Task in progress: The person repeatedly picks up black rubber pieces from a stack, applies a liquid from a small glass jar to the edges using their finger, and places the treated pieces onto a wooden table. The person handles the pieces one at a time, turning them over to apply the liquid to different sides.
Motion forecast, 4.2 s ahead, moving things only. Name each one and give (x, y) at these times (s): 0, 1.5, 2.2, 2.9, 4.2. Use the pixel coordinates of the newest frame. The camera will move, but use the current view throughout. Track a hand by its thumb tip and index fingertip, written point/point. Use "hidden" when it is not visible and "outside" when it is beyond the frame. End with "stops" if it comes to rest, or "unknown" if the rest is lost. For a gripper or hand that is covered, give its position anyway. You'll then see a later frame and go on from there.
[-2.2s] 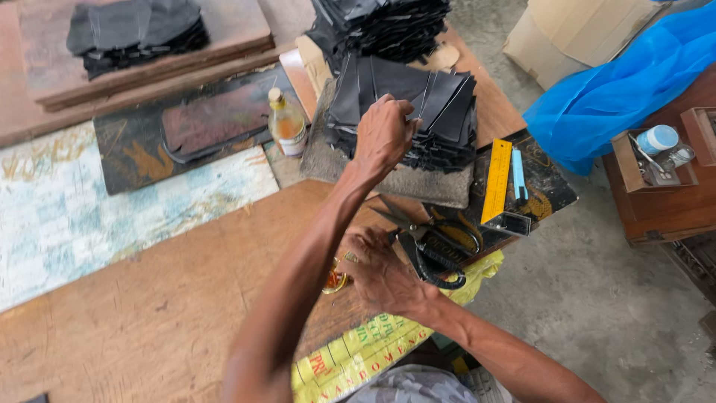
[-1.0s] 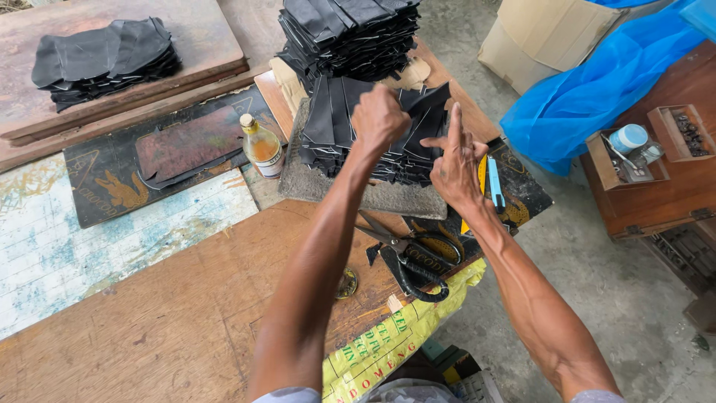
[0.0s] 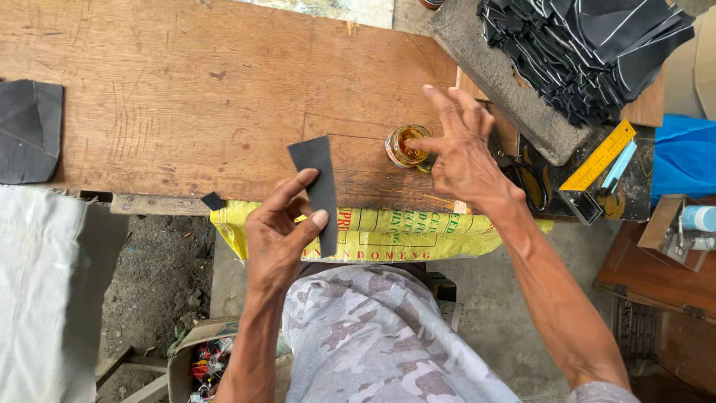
tapered black rubber piece: (319, 188) (359, 199) (358, 192) (361, 186) (327, 156)
left hand: (328, 216)/(313, 172) (379, 239)/(370, 158) (379, 229)/(367, 149) (384, 236)/(370, 142) (368, 202)/(329, 120)
right hand: (443, 165)/(408, 148) (401, 172)/(402, 131) (396, 192)/(390, 164) (405, 194)/(404, 143) (393, 237)/(389, 208)

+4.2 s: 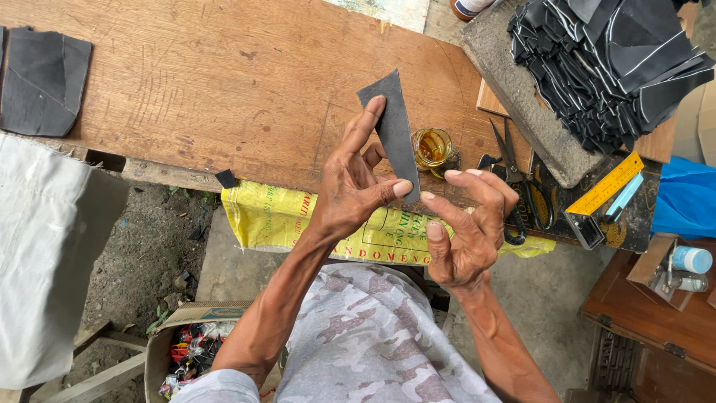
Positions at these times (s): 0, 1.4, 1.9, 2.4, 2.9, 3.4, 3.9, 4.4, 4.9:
tapered black rubber piece: (393, 132) (395, 134) (411, 148) (430, 181) (407, 139) (362, 122) (355, 172) (415, 201) (425, 202)
left hand: (410, 188)/(379, 101) (411, 192)/(382, 100) (406, 206)/(401, 111) (410, 243)/(424, 146) (409, 195)/(398, 109) (357, 123)/(326, 85) (349, 184)/(353, 149) (413, 216)/(425, 154) (422, 220)/(437, 156)
right hand: (432, 225)/(428, 197) (434, 222)/(423, 173) (446, 208)/(433, 161) (468, 178)/(461, 126) (442, 240)/(427, 189) (473, 174)/(449, 165) (460, 177)/(447, 166) (443, 179)/(461, 146) (450, 179)/(463, 143)

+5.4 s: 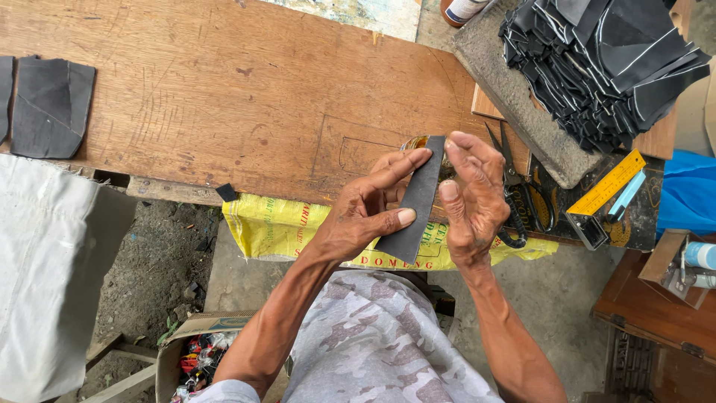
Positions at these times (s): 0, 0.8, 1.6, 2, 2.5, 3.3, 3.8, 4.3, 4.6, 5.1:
tapered black rubber piece: (415, 205) (413, 171) (408, 149) (408, 144) (407, 154) (398, 153) (401, 155) (407, 151) (412, 153) (408, 148)
left hand: (413, 222)/(425, 157) (416, 208)/(413, 120) (417, 184)/(399, 97) (419, 183)/(397, 93) (419, 188)/(399, 97) (407, 185)/(389, 100) (409, 190)/(394, 104) (417, 192)/(397, 100) (422, 195)/(403, 100) (422, 186)/(399, 93)
right hand: (444, 186)/(448, 150) (442, 204)/(451, 160) (435, 201)/(432, 161) (429, 209)/(429, 165) (434, 211)/(429, 165) (453, 189)/(436, 183) (455, 181)/(434, 176) (443, 183)/(445, 153) (436, 190)/(438, 154) (431, 197)/(433, 163)

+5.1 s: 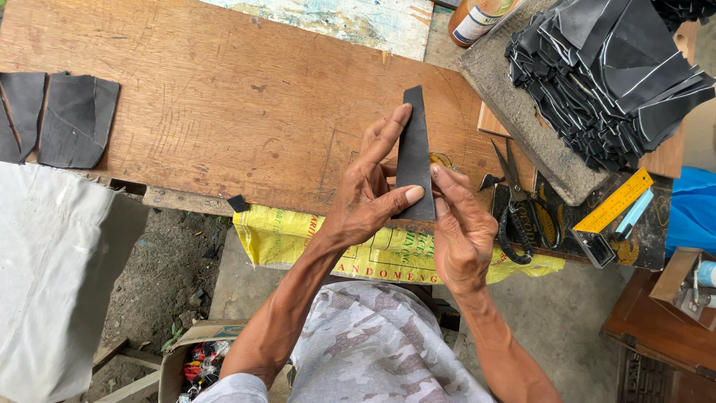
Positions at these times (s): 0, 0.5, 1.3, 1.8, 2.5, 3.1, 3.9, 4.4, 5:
tapered black rubber piece: (414, 158) (412, 154) (403, 151) (394, 150) (402, 149) (404, 161) (417, 172) (154, 74) (22, 134)
left hand: (428, 194)/(406, 107) (428, 188)/(402, 103) (419, 182)/(390, 99) (407, 180)/(381, 102) (415, 181)/(390, 100) (411, 192)/(392, 111) (422, 145)/(417, 117) (189, 115)/(152, 104) (87, 152)/(52, 163)
right hand: (436, 205)/(438, 172) (440, 213)/(435, 188) (449, 202)/(432, 194) (440, 208)/(435, 188) (421, 212)/(425, 181) (431, 200)/(416, 184) (415, 213)/(449, 166) (445, 188)/(499, 146) (422, 205)/(460, 163)

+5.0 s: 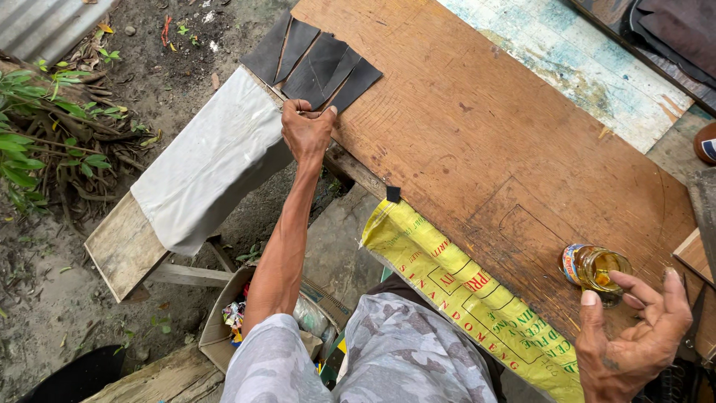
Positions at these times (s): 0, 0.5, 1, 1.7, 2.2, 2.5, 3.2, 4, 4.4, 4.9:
tapered black rubber piece: (356, 86) (364, 85) (424, 122) stops
tapered black rubber piece: outside outside outside outside outside outside (582, 342) (556, 264) (576, 275) (616, 294)
right hand: (588, 296)/(666, 280) (599, 300)/(678, 285) (617, 329)/(689, 315) outside outside outside (652, 371)/outside (645, 329)/(623, 308) (637, 322)/(612, 297) (652, 300)/(681, 271)

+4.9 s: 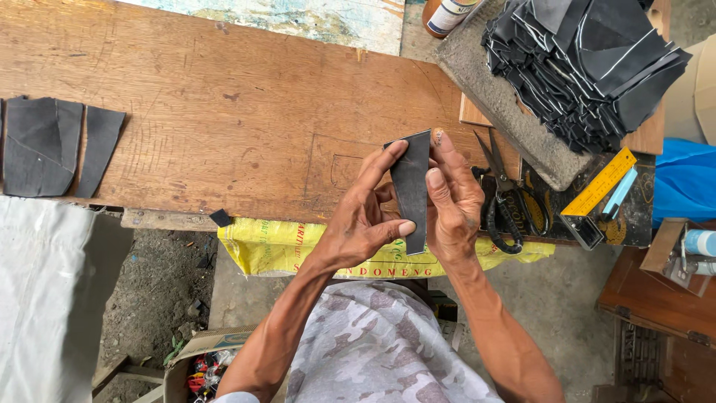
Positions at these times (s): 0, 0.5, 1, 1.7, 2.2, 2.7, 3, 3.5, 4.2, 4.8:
tapered black rubber piece: (412, 187) (407, 182) (408, 175) (416, 180) (395, 157) (386, 150) (395, 144) stops
left hand: (415, 232)/(401, 144) (413, 229)/(399, 140) (413, 221)/(397, 130) (419, 229)/(410, 134) (401, 196)/(387, 130) (396, 204)/(386, 139) (405, 207)/(393, 134) (406, 206)/(395, 132) stops
right hand: (434, 175)/(440, 137) (433, 186)/(433, 152) (436, 200)/(433, 165) (441, 205)/(443, 158) (434, 195)/(430, 181) (426, 188)/(427, 173) (415, 198)/(425, 160) (417, 204)/(414, 174) (416, 209)/(417, 172) (416, 212)/(416, 180)

